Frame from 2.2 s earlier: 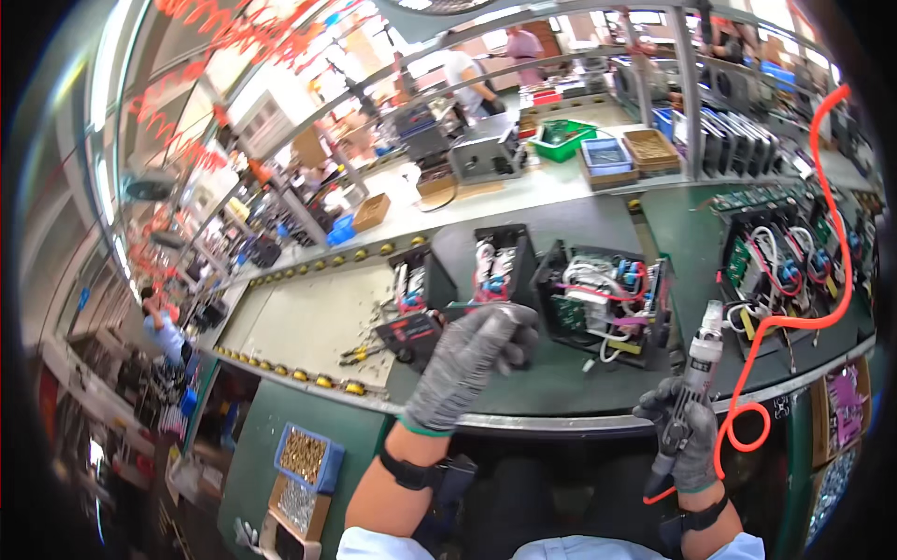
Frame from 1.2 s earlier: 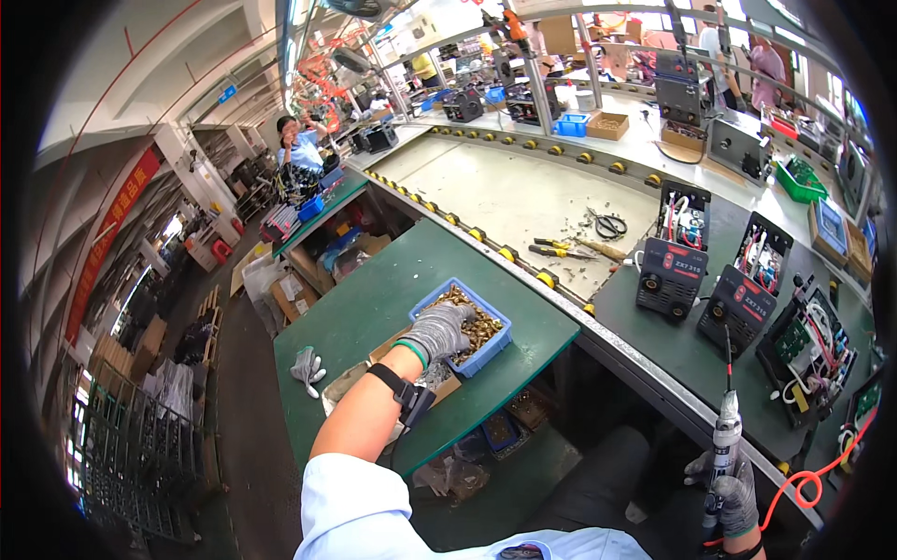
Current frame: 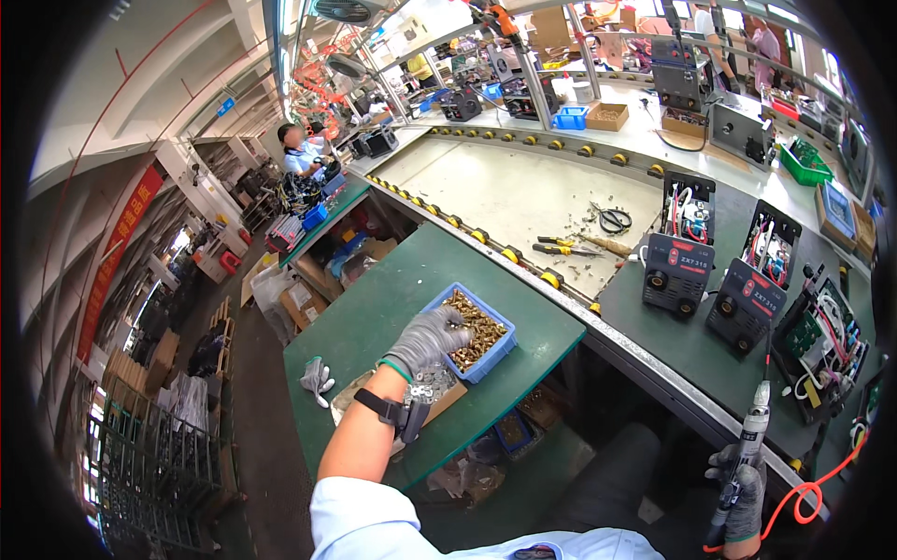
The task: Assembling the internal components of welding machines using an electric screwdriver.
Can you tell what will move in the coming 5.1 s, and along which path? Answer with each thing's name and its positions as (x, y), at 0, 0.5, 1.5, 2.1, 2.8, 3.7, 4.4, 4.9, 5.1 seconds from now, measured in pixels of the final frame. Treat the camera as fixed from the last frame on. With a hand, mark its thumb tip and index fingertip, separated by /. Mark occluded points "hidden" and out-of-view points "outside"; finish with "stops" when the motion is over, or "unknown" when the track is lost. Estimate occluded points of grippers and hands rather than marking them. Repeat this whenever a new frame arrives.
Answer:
electric screwdriver with orange cord: (747, 448) (749, 455) (741, 467) (729, 476) (722, 454) (834, 430) (781, 508) (754, 519) (749, 518)
handful of brass screws and washers: (462, 333) (397, 345) (388, 370) (390, 373) (390, 376) (749, 385) (754, 381) (762, 389) (763, 376)
left hand: (461, 329)/(456, 325) (394, 322)/(401, 333) (384, 348)/(391, 355) (392, 359)/(403, 355) (399, 362)/(403, 368) (754, 384)/(756, 378) (764, 363)/(764, 379) (770, 377)/(763, 398) (768, 367)/(763, 383)
right hand: (744, 467)/(733, 451) (746, 473)/(736, 457) (735, 486)/(726, 467) (720, 501)/(714, 478) (717, 475)/(707, 460) (825, 452)/(819, 423) (776, 532)/(760, 515) (750, 541)/(729, 534) (744, 540)/(726, 533)

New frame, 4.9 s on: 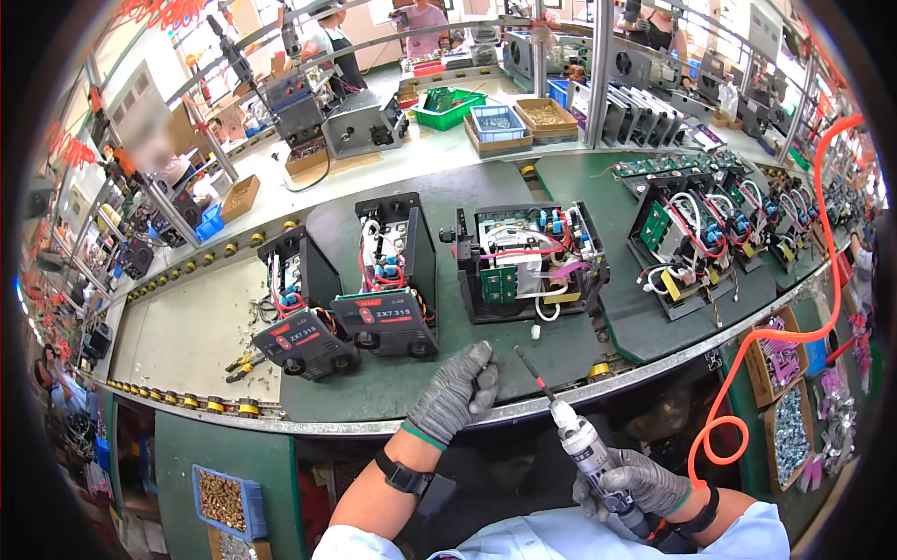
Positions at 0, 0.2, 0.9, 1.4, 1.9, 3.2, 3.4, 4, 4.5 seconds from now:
electric screwdriver with orange cord: (591, 459) (585, 462) (575, 455) (577, 444) (581, 447) (573, 446) (598, 430) (610, 450) (611, 464)
brass screw: hidden hidden (476, 351) (481, 351) (488, 359) (505, 338) (544, 312) (571, 338) (569, 358)
silver washer: hidden hidden hidden hidden hidden (501, 337) (540, 311) (564, 338) (560, 356)
left hand: (483, 346)/(493, 366) (472, 340)/(482, 355) (469, 322)/(481, 343) (468, 325)/(481, 345) (479, 332)/(486, 352) (484, 332)/(497, 340) (471, 304)/(453, 304) (571, 281)/(543, 292) (552, 273)/(532, 271)
right hand: (606, 482)/(582, 483) (596, 487)/(577, 484) (594, 474)/(565, 474) (592, 464)/(566, 467) (602, 460)/(575, 480) (585, 471)/(563, 472) (610, 458)/(585, 457) (617, 478)/(598, 474) (622, 491)/(597, 486)

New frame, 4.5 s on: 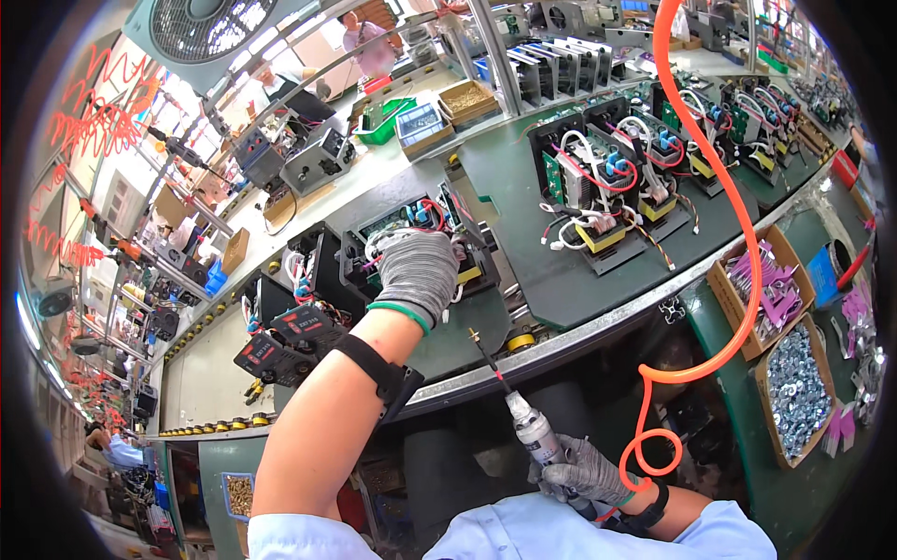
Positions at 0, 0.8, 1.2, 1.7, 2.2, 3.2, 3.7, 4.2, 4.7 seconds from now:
electric screwdriver with orange cord: (541, 442) (528, 429) (501, 387) (502, 376) (480, 391) (521, 429) (507, 437) (507, 431) (543, 429)
open black welding machine: (413, 249) (423, 255) (416, 254) (432, 254) (437, 249) (414, 253) stops
brass screw: (474, 336) (448, 317) (433, 279) (435, 270) (417, 268) (443, 327) (419, 330) (423, 339) (468, 327)
silver washer: (474, 335) (445, 316) (436, 279) (438, 268) (441, 297) (448, 355) (448, 355) (448, 355) (457, 357)
left hand: (449, 257)/(433, 259) (441, 255)/(429, 244) (355, 230)/(346, 246) (412, 205)/(396, 209) (432, 191)/(404, 210) (442, 340)/(438, 329) (411, 319)/(418, 326) (412, 325)/(422, 336) (462, 371)/(454, 352)
right hand: (545, 473)/(534, 466) (529, 458)/(526, 444) (493, 413)/(500, 409) (493, 399)/(505, 397) (512, 356)/(458, 397) (539, 425)/(516, 450) (514, 455)/(509, 456) (505, 452)/(507, 442) (553, 445)/(542, 447)

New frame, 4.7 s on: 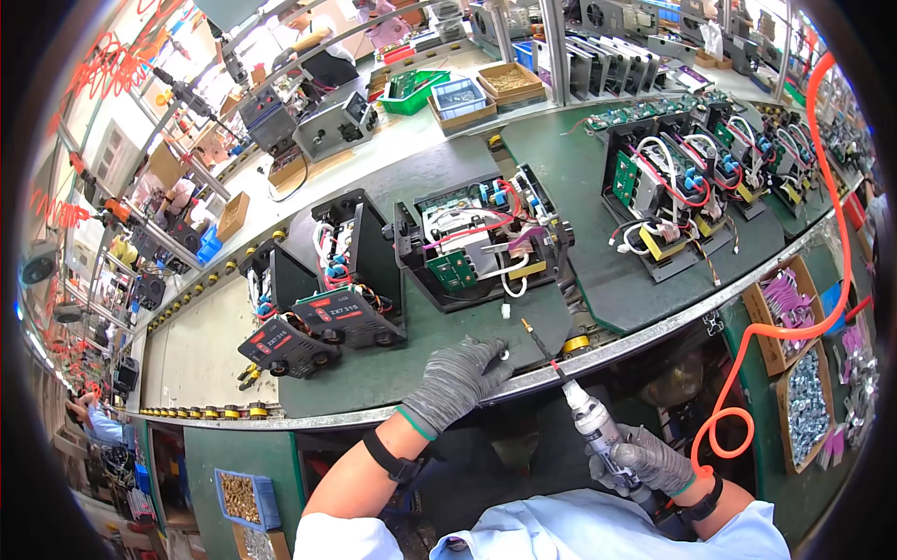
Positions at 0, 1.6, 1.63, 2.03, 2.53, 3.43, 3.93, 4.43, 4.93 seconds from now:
electric screwdriver with orange cord: (601, 434) (579, 447) (579, 447) (565, 425) (595, 428) (568, 431) (569, 429) (581, 436) (563, 401)
brass screw: (527, 325) (498, 346) (496, 346) (485, 323) (514, 311) (482, 329) (480, 324) (482, 325) (497, 268)
silver washer: (503, 354) (491, 335) (491, 335) (463, 351) (432, 368) (459, 338) (476, 319) (480, 319) (495, 265)
left hand: (509, 370)/(498, 348) (487, 342)/(485, 331) (486, 342)/(485, 329) (479, 325)/(484, 320) (431, 348)/(446, 341) (466, 319)/(473, 333) (473, 324)/(486, 318) (472, 325)/(484, 308) (430, 301)/(428, 295)
right hand: (620, 451)/(592, 451) (601, 467)/(573, 471) (599, 468)/(572, 471) (583, 451)/(557, 444) (609, 451)/(588, 446) (588, 452)/(564, 457) (587, 445)/(566, 457) (601, 444)/(570, 461) (572, 412)/(548, 417)

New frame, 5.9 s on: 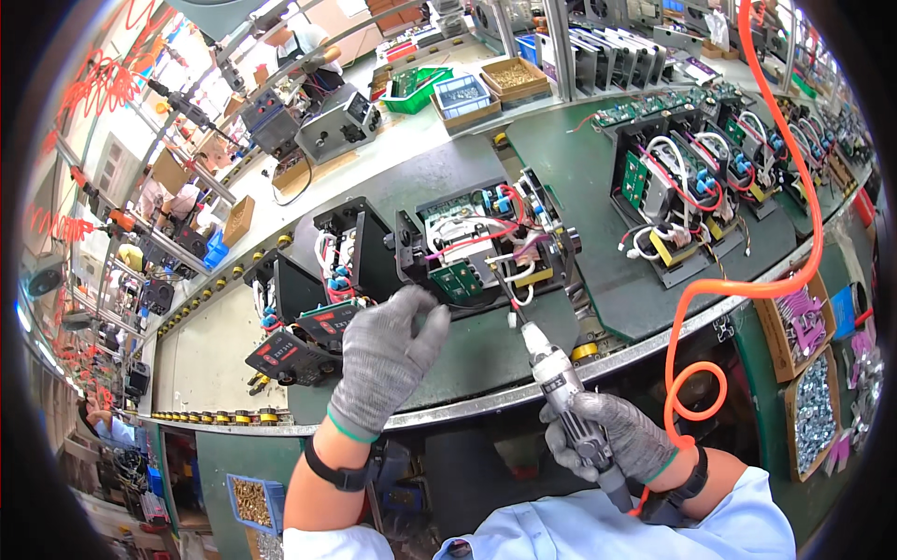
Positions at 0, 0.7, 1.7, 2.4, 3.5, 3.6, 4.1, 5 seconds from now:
electric screwdriver with orange cord: (569, 403) (550, 410) (545, 410) (544, 413) (528, 401) (530, 404) (538, 361) (480, 324)
open black welding machine: (484, 242) (493, 241) (492, 240) (488, 242) (471, 201) stops
open black welding machine: (350, 266) (350, 266) (350, 266) (350, 266) (358, 282) (358, 284) (406, 288) (371, 323)
left hand: (438, 310)/(429, 308) (418, 237)/(405, 254) (421, 243)/(402, 259) (427, 263)/(405, 277) (339, 341)/(318, 325) (339, 342)/(318, 327) (328, 277)/(311, 287) (377, 392)/(367, 392)
right hand: (581, 397)/(550, 421) (580, 384)/(525, 417) (576, 375)/(525, 406) (565, 369)/(522, 404) (524, 423)/(516, 405) (524, 427)/(518, 406) (545, 378)/(522, 378) (474, 344)/(462, 326)

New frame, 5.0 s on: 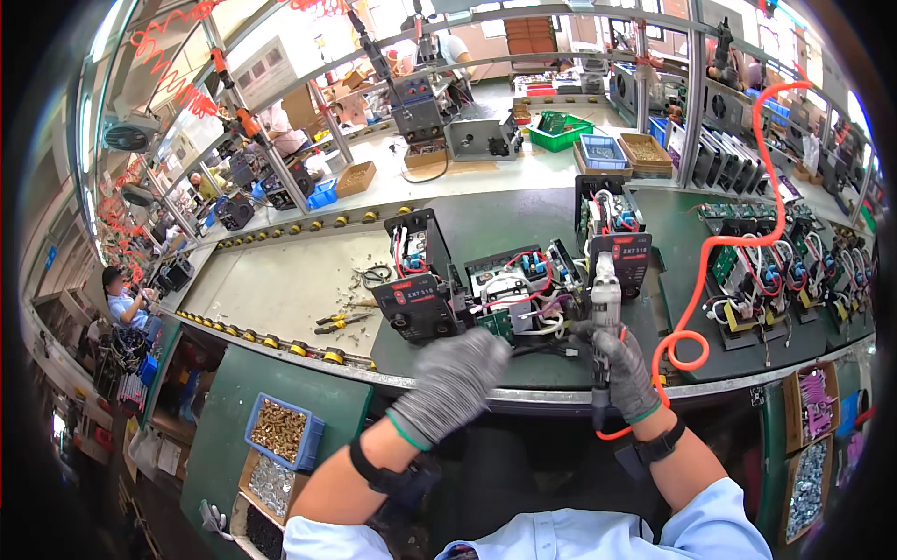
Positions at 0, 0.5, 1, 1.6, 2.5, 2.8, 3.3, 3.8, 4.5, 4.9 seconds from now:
electric screwdriver with orange cord: (605, 325) (631, 456) (645, 455) (625, 458) (598, 457) (595, 460) (572, 439) (561, 437) (559, 435) (572, 439)
brass screw: hidden hidden (569, 360) (554, 372) (522, 370) (521, 371) (528, 318) (529, 314) (533, 314) (522, 315)
left hand: (504, 354)/(490, 354) (552, 374)/(565, 368) (565, 345)/(576, 365) (558, 361)/(554, 380) (514, 370)/(528, 356) (514, 370)/(531, 352) (468, 361)/(480, 338) (481, 336)/(457, 309) stops
right hand: (602, 336)/(585, 325) (645, 471)/(614, 476) (659, 468)/(630, 487) (628, 470)/(619, 482) (613, 464)/(592, 484) (612, 464)/(590, 486) (570, 448)/(562, 445) (571, 438)/(551, 447) (555, 441)/(548, 444) (601, 411)/(550, 441)

